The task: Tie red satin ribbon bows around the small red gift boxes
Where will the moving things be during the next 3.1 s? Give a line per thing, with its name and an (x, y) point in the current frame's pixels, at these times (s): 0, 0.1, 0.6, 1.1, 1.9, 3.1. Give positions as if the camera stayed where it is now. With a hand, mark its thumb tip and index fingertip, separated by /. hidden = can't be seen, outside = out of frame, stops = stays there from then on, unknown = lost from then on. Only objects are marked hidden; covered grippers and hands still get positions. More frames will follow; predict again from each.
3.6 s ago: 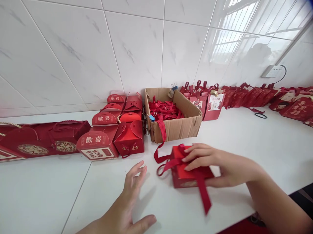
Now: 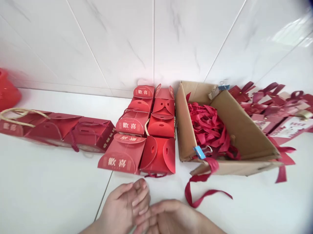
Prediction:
red gift box with gold emblem and red cord: (93, 135) (93, 135) (93, 135) (95, 140) outside (136, 186)
dark red folded-top gift box with gold emblem: (55, 129) (55, 129) (55, 129) (56, 136) (5, 213) (83, 160)
left hand: (137, 187)/(144, 193) (147, 215)/(153, 211) (111, 206)/(122, 197) (99, 151)/(83, 136) outside (96, 200)/(92, 178)
right hand: (154, 210)/(135, 230) (156, 214)/(141, 230) (171, 220)/(164, 205) outside/(166, 232) outside outside

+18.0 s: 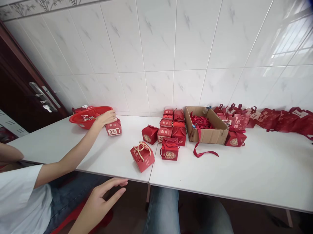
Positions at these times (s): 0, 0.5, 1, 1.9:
red gift box with gold emblem and red cord: (170, 150) (170, 150) (170, 150) (181, 150)
red gift box with cream rope handle: (142, 157) (142, 157) (147, 154) (164, 148)
left hand: (124, 190)/(126, 182) (138, 162)/(127, 154) (147, 160)/(141, 151) (160, 158)/(156, 153)

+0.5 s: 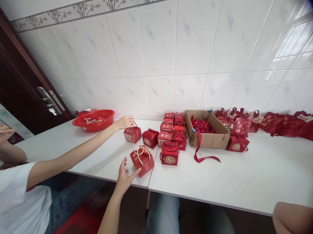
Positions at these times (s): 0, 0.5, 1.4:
red gift box with gold emblem and red cord: (170, 155) (170, 155) (181, 154)
red gift box with cream rope handle: (142, 161) (147, 158) (164, 151)
left hand: (138, 166)/(127, 157) (146, 164)/(141, 155) (160, 162)/(156, 157)

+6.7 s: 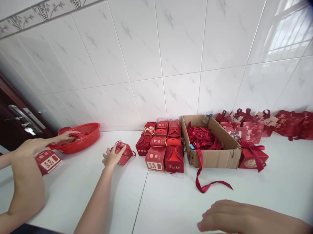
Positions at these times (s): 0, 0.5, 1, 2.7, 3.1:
red gift box with double happiness print: (123, 153) (140, 158) stops
left hand: (124, 146)/(116, 144) (139, 154)/(133, 151) (128, 155)/(123, 153) (127, 154)/(126, 154) (127, 154)/(126, 154)

